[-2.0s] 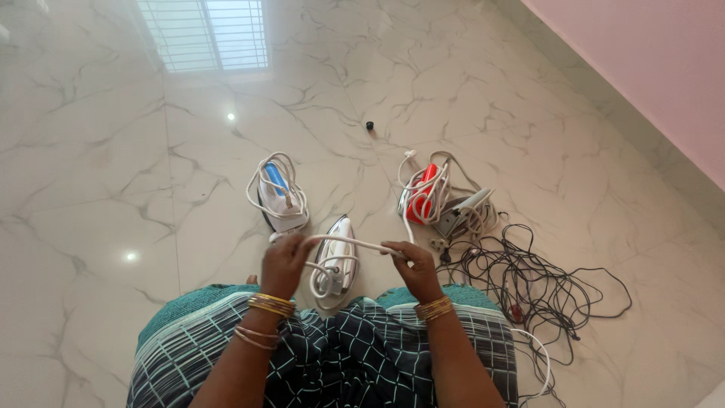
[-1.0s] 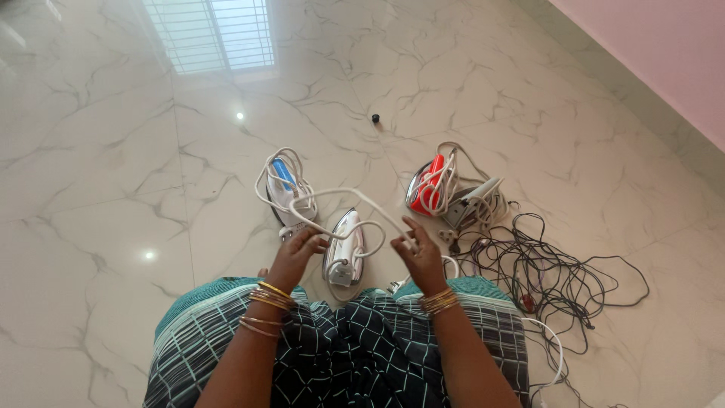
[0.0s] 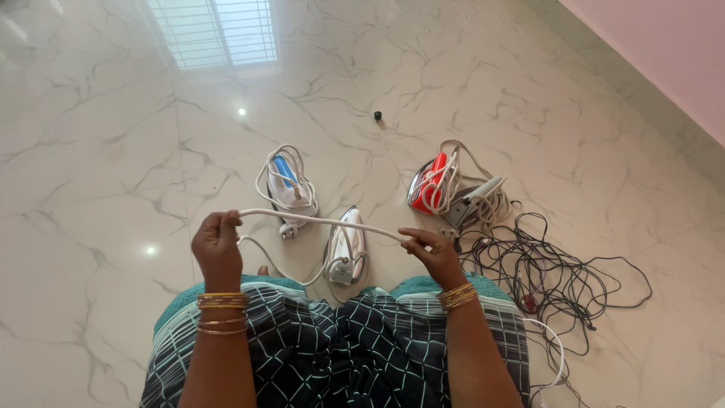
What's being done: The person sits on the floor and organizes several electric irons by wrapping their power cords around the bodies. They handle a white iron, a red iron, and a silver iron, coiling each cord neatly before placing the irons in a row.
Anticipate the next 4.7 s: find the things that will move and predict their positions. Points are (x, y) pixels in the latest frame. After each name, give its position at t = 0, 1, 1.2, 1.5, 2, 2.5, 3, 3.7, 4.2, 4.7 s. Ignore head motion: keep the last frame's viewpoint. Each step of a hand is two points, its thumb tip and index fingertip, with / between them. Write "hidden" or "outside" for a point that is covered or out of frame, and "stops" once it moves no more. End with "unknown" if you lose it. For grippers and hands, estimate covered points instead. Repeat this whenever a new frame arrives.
left hand: (234, 212)/(241, 221) (341, 255)/(344, 248) (305, 226)/(319, 225) (294, 232)/(309, 217) (320, 257)/(339, 242) (336, 281)/(356, 265) (330, 268)/(347, 252) (344, 298)/(364, 284) (338, 270)/(344, 262) (343, 280)/(351, 270)
right hand: (404, 245)/(400, 230) (393, 239)/(380, 243) (356, 281)/(352, 287) (376, 280)/(376, 278) (394, 246)/(387, 246) (482, 222)/(494, 208) (398, 235)/(408, 230) (418, 229)/(415, 211) (443, 232)/(449, 227) (394, 252)/(413, 226)

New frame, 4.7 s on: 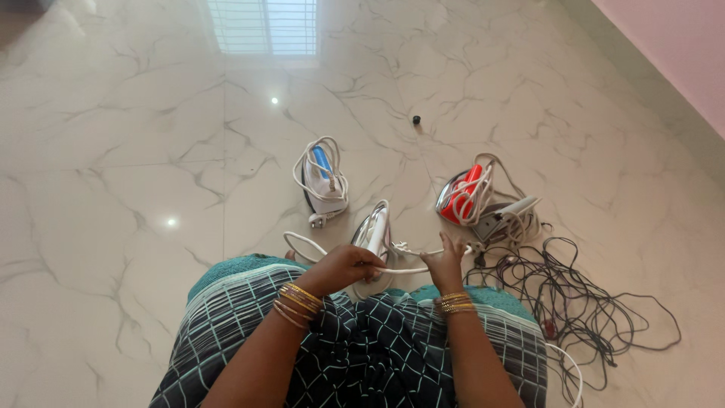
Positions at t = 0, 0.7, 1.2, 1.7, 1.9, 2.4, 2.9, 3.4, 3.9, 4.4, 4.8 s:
white electric iron with white cord: (372, 238) (380, 237) stops
left hand: (376, 275)/(384, 266) (379, 271)/(387, 267) (380, 262)/(380, 260) (378, 264)/(379, 263) (381, 266)/(382, 263) (344, 240)/(347, 238) (339, 232)/(344, 229) (353, 238)/(356, 235) (366, 249)/(370, 247) (364, 242)/(367, 240) (356, 248)/(352, 243)
right hand: (422, 256)/(443, 233) (423, 267)/(424, 261) (508, 235)/(514, 220) (431, 255)/(426, 257) (420, 264)/(422, 271) (418, 280)/(419, 280) (466, 231)/(460, 224) (483, 234)/(489, 232) (392, 263)/(388, 246) (399, 257)/(394, 256) (564, 239)/(555, 240)

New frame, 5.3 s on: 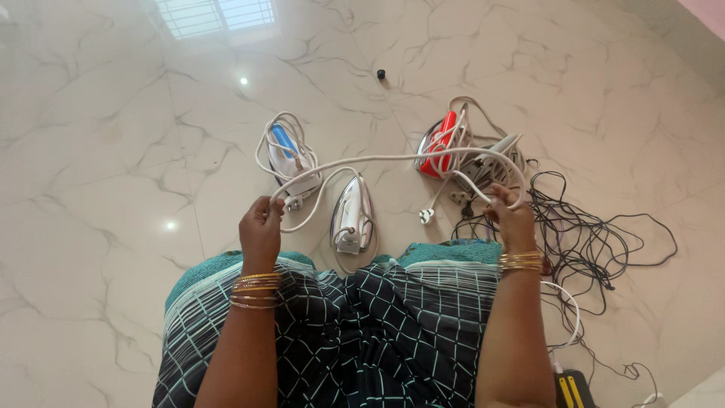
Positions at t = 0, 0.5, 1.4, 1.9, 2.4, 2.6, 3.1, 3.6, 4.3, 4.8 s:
left hand: (278, 201)/(282, 203) (310, 208)/(314, 200) (368, 276)/(376, 264) (359, 248)/(362, 237) (363, 253)/(363, 244) (362, 263)/(359, 254) (358, 239)/(338, 217) (327, 214)/(328, 220) (324, 206)/(329, 208) (324, 217)/(323, 215)
right hand: (494, 200)/(493, 187) (518, 191)/(567, 174) (416, 195)/(404, 192) (382, 213)/(385, 203) (419, 181)/(438, 173) (413, 171)/(422, 167) (373, 169)/(387, 130) (326, 264)/(305, 238) (366, 229)/(370, 224) (371, 197)/(376, 204)

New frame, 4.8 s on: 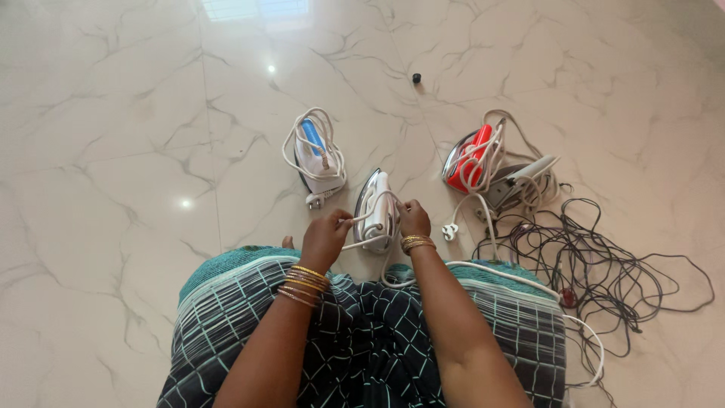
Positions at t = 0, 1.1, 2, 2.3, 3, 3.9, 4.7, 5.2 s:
white electric iron with white cord: (375, 211) (377, 218) (422, 218) (455, 202) (486, 200) (438, 217) (390, 291) (392, 253)
left hand: (352, 220)/(351, 218) (328, 205)/(327, 210) (321, 201)/(323, 210) (360, 218)/(363, 229) (415, 263)/(421, 270) (419, 281)/(423, 280) (359, 249)/(341, 237) (312, 198)/(307, 198)
right hand: (398, 202)/(402, 210) (378, 217)/(384, 207) (445, 225)/(441, 213) (476, 207)/(472, 204) (523, 209)/(506, 204) (489, 225)/(464, 221) (446, 284)/(414, 284) (421, 252)/(406, 250)

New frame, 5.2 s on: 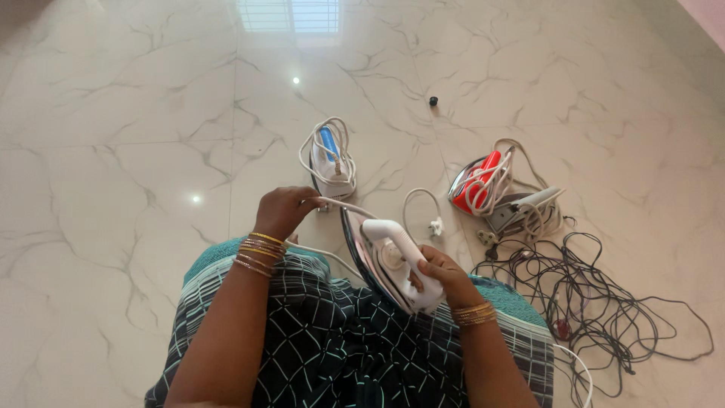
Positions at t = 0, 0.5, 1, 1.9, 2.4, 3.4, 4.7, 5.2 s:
white electric iron with white cord: (392, 261) (414, 237) (454, 225) (445, 230) (375, 286) (392, 264) (462, 226) (382, 303)
left hand: (322, 201)/(317, 201) (361, 231)/(355, 231) (397, 275)/(397, 275) (397, 289)/(397, 291) (370, 269)/(367, 262) (348, 225)/(342, 223) (396, 288)/(394, 286) (345, 256)/(339, 248)
right hand: (419, 262)/(405, 259) (445, 232)/(430, 229) (487, 228)/(471, 223) (497, 241)/(466, 239) (416, 298)/(396, 290) (409, 268)/(405, 264) (518, 242)/(487, 242) (431, 314)/(409, 311)

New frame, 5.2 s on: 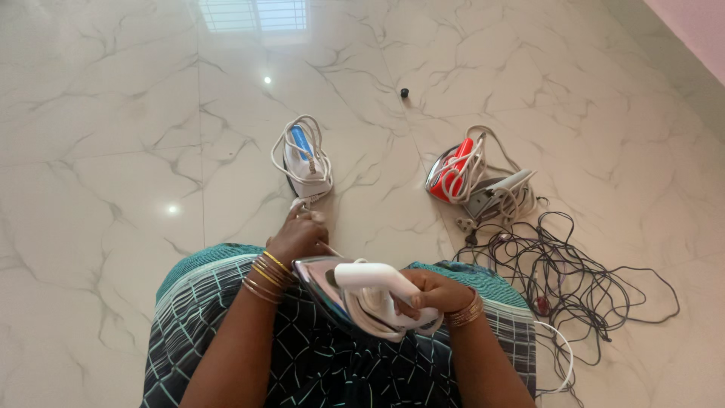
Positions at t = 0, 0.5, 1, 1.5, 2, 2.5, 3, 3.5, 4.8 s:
white electric iron with white cord: (368, 297) (370, 268) (387, 244) (412, 217) (422, 214) (414, 224) (381, 228) (362, 220) (361, 180)
left hand: (328, 253)/(321, 246) (319, 227)/(311, 228) (345, 235)/(337, 237) (383, 269)/(380, 271) (395, 275)/(395, 276) (388, 269)/(379, 267) (379, 278)/(366, 258) (361, 263)/(356, 251) (347, 262)/(336, 241)
right hand: (417, 303)/(395, 303) (388, 273)/(380, 270) (409, 236)/(399, 245) (423, 225)/(421, 222) (450, 221)/(434, 221) (438, 219)/(427, 221) (384, 210)/(385, 207) (359, 213)/(361, 204) (370, 212)/(382, 190)

